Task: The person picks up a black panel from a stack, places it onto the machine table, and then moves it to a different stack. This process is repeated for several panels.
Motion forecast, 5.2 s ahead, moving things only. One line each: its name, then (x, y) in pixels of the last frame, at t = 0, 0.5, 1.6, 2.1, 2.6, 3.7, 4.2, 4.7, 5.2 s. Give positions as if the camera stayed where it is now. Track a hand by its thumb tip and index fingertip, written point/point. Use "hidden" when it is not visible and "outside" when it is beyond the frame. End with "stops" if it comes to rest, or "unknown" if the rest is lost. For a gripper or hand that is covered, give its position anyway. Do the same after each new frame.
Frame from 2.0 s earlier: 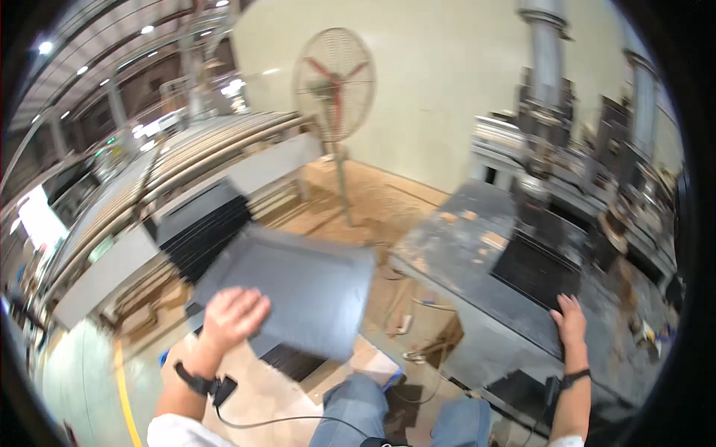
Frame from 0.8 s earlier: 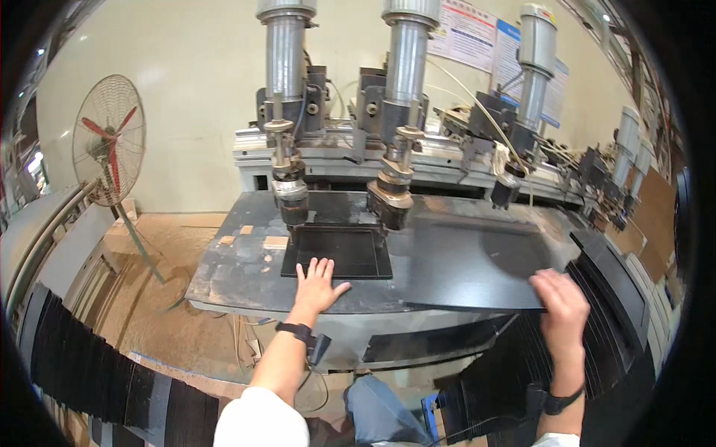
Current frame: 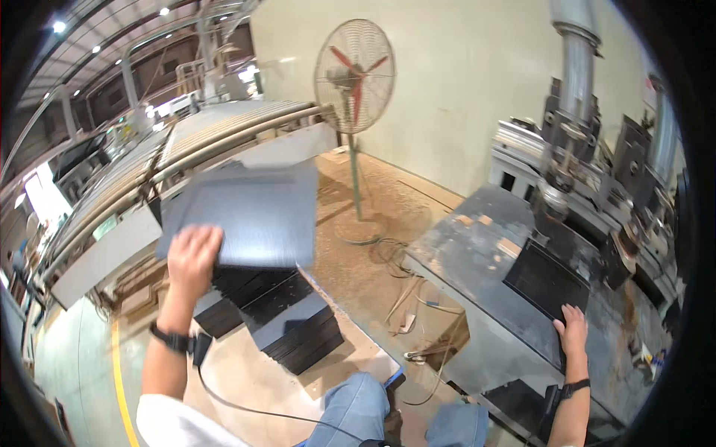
black panel: (244, 217) (208, 191) (208, 191) hidden hidden hidden hidden hidden hidden
black panel: (547, 282) (543, 285) (408, 339) (182, 189) (203, 191) (203, 191) hidden hidden hidden
black panel: hidden hidden (549, 288) (543, 281) (543, 281) (336, 329) hidden hidden hidden
left hand: (212, 249)/(217, 234) (203, 202)/(194, 187) (351, 349)/(371, 344) (188, 195)/(185, 183) (347, 249)/(353, 226) (287, 344)/(298, 343) unknown

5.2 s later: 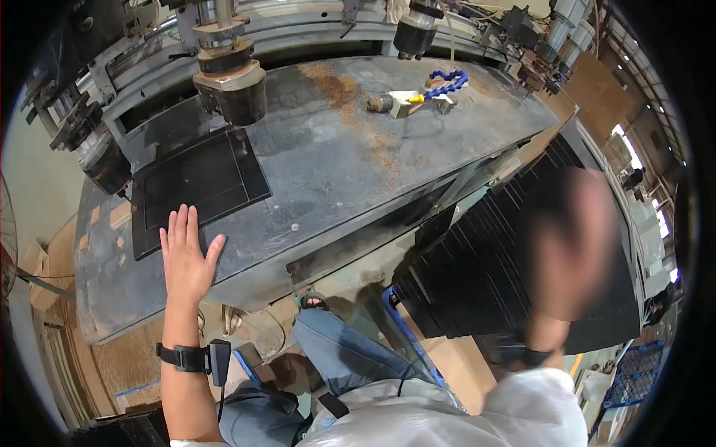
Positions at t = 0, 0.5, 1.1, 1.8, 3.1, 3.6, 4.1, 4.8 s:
black panel: (199, 190) (209, 227) hidden hidden hidden hidden hidden hidden
black panel: (581, 188) (535, 165) (205, 175) (192, 189) hidden hidden hidden hidden
black panel: hidden (632, 250) (632, 250) (632, 250) (194, 180) (202, 179) (202, 179) (202, 354)
black panel: hidden hidden hidden hidden hidden hidden (580, 192) (223, 186)
left hand: (218, 239)/(189, 210) (235, 284)/(211, 254) unknown
right hand: (531, 223)/(567, 183) (586, 252)/(593, 227) (265, 194)/(252, 173) (554, 167)/(563, 137) (240, 205)/(234, 179) (317, 144)/(290, 95) (591, 251)/(601, 227) (255, 218)/(241, 196)

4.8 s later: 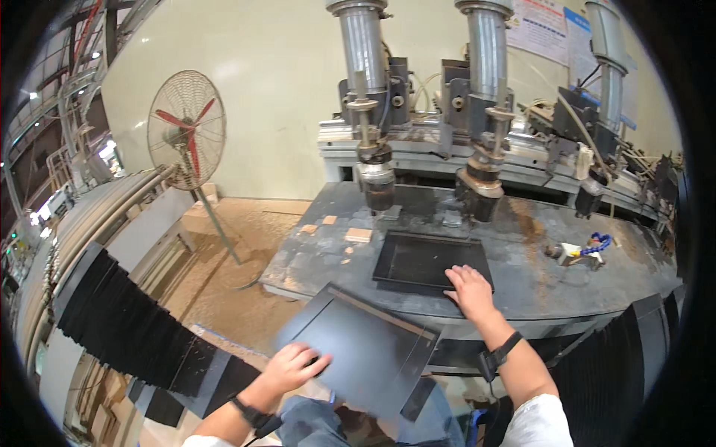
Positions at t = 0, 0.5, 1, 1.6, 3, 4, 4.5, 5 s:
black panel: (358, 349) (70, 263) (74, 278) (74, 278) hidden hidden hidden hidden
black panel: (433, 261) (422, 244) (422, 249) (387, 264) (69, 274) (69, 274) hidden hidden
black panel: (652, 333) (652, 334) (652, 334) (485, 277) (409, 248) (242, 358) (71, 266) (78, 265)
black panel: hidden hidden hidden (650, 357) hidden (417, 248) stops
left hand: (313, 368)/(327, 356) (63, 294)/(62, 282) (100, 281)/(87, 269) (421, 307)/(410, 280) (186, 299)/(179, 279) (219, 380)/(227, 371) (75, 273)/(70, 263) (260, 296)/(263, 279)
right hand: (451, 291)/(451, 273) (442, 278)/(442, 251) unknown

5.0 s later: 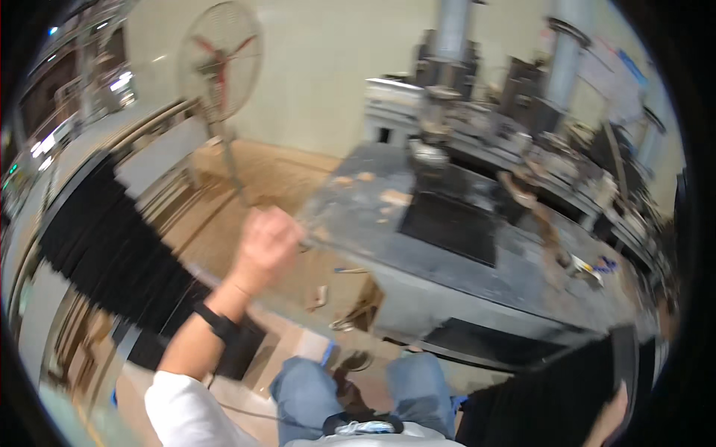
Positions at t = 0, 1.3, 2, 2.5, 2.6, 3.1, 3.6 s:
black panel: (450, 228) (48, 187) (63, 174) (63, 174) (63, 174) hidden hidden
black panel: hidden (439, 225) (457, 230) (405, 309) (350, 330) (50, 181) (57, 183)
black panel: hidden hidden (605, 343) (477, 246) (456, 233) (438, 224) (449, 225)
black panel: hidden hidden (649, 363) (649, 363) (649, 363) (628, 372) (617, 375)
left hand: (285, 248)/(295, 229) (50, 197)/(52, 179) (418, 258)/(422, 234) (356, 325)/(378, 317) (298, 342)/(317, 337) (46, 194)/(45, 184) (241, 219)/(249, 200)

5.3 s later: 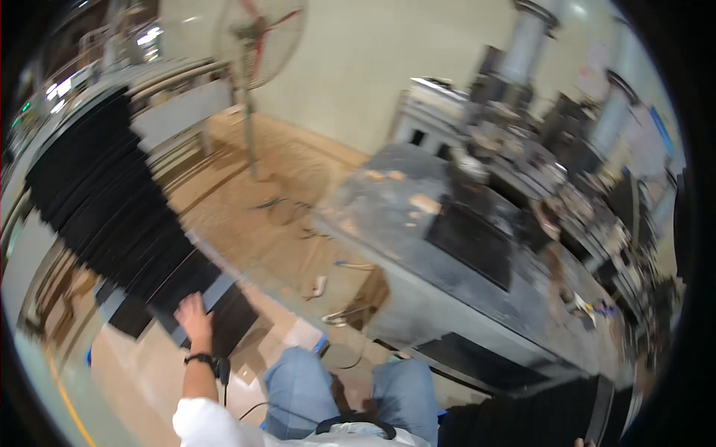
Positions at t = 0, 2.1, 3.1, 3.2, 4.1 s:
black panel: (600, 413) (478, 247) (219, 318) (184, 308) (202, 305)
black panel: hidden (593, 390) (474, 240) (471, 240) (499, 248)
left hand: (212, 315)/(196, 294) (428, 288)/(442, 267) (217, 345)/(224, 325) (196, 321)/(198, 303) (465, 280)/(465, 252)
right hand: (571, 444)/(592, 438) (571, 429)/(586, 414) (475, 273)/(481, 255) (477, 272)/(484, 252) (556, 421)/(569, 397)

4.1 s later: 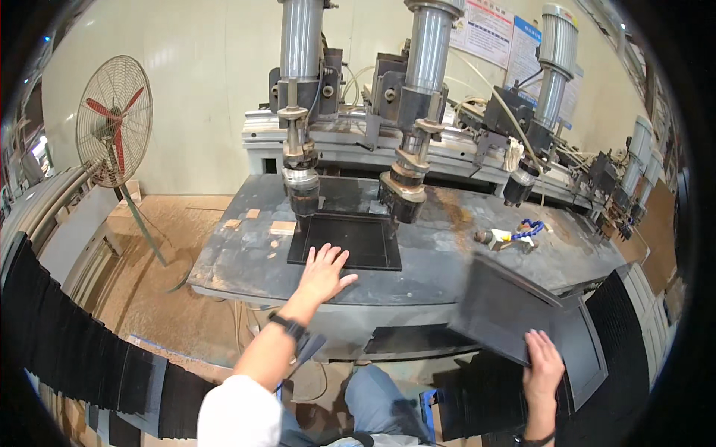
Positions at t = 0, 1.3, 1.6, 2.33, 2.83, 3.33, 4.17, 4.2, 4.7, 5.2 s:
black panel: (346, 241) (140, 383) (143, 383) (143, 383) hidden hidden hidden hidden hidden hidden
black panel: (506, 310) (350, 242) (350, 242) (304, 342) (133, 389) (140, 383) (140, 383) (140, 383) hidden hidden
black panel: (580, 352) hidden (576, 341) (366, 251) (348, 235) (351, 240) (314, 333) (303, 346) (135, 388) (138, 383)
black panel: hidden hidden hidden (572, 341) (573, 341) (575, 340) (368, 256) (364, 252) (345, 237) (349, 240)
left hand: (355, 278)/(345, 252) (171, 403)/(150, 386) (210, 351)/(198, 329) (278, 371)/(289, 355) (158, 411)/(146, 396) (191, 380)/(176, 362) (288, 362)/(299, 344) (274, 374)/(286, 358) (153, 411)/(142, 394) (196, 371)/(185, 354)
right hand: (533, 364)/(532, 337) (512, 291)/(517, 261) (565, 384)/(579, 359) (391, 275)/(385, 258) (378, 266)/(376, 243) (568, 375)/(589, 354) (395, 282)/(392, 267) (386, 282)/(386, 264) (377, 264)/(378, 241) (553, 377)/(575, 353)

